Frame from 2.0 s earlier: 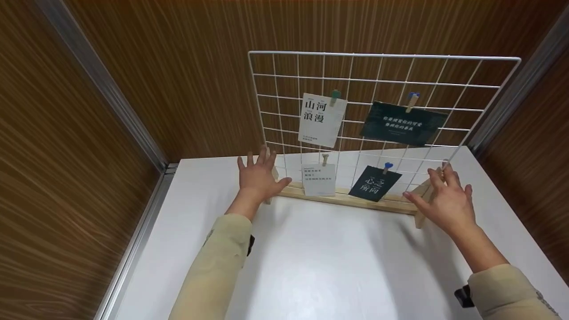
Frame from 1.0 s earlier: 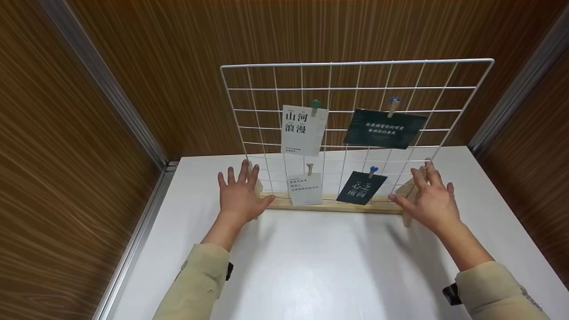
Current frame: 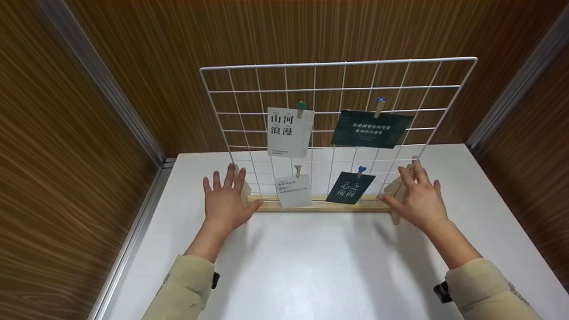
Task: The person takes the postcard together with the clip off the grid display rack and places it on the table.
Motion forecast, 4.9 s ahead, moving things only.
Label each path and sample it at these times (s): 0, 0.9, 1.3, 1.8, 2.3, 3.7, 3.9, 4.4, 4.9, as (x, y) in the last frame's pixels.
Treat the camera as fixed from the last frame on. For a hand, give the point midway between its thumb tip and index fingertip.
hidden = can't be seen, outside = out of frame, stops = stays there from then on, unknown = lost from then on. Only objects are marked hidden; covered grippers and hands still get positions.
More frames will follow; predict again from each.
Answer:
right hand: (394, 181) (393, 180) (393, 180) (394, 180) (394, 181) (398, 178) (402, 176) (371, 153) (327, 118)

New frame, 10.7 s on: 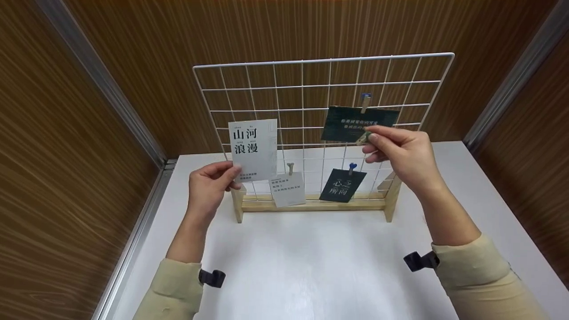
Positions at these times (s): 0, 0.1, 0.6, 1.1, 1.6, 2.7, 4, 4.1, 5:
white postcard with large Chinese characters: (254, 150) (253, 154) (238, 170) (223, 187) (211, 203) (212, 226) (217, 235) stops
wooden clip with green top: (364, 138) (366, 142) (383, 165) (397, 185) (405, 204) (408, 223) (405, 232) stops
left hand: (244, 164) (242, 167) (230, 183) (214, 201) (205, 215) (204, 235) (208, 240) stops
right hand: (374, 132) (377, 136) (393, 159) (405, 182) (414, 197) (416, 217) (414, 226) stops

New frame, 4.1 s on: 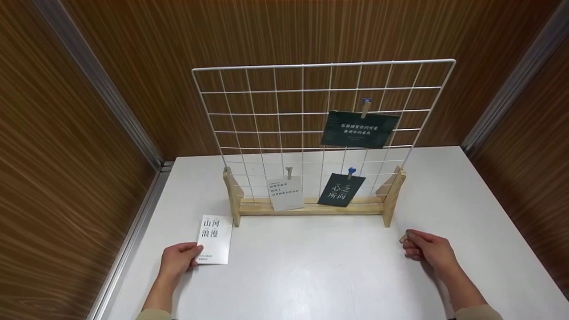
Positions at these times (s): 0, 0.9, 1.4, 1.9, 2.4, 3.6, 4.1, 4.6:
left hand: (204, 244) (205, 245) (205, 244) (204, 244) (200, 244) (251, 189) (273, 167) (296, 148)
right hand: (413, 232) (413, 232) (413, 231) (414, 231) (414, 231) (429, 202) (450, 154) (431, 122)

